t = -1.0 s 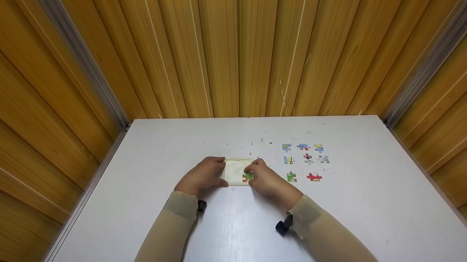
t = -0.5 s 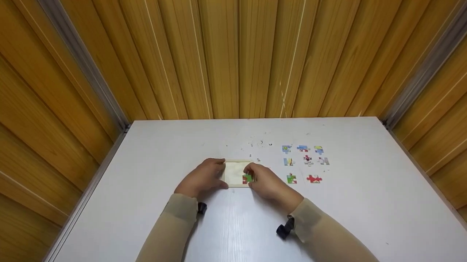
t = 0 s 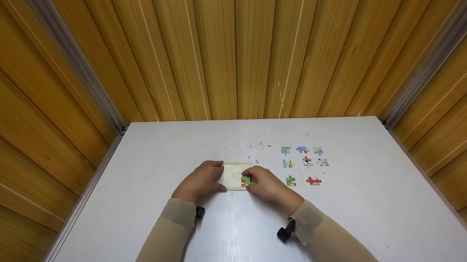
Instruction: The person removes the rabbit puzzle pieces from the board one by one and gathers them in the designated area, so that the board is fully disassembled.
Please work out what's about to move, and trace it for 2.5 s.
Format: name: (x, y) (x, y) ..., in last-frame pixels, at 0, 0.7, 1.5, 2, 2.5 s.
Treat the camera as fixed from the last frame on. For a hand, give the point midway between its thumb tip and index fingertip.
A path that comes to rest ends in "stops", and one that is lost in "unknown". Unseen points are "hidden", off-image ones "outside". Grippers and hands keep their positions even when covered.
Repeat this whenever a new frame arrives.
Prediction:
green and red puzzle piece: (247, 181) (247, 179) (300, 172) (332, 173) (333, 180)
right hand: (248, 184) (247, 181) (301, 176) (332, 177) (332, 185)

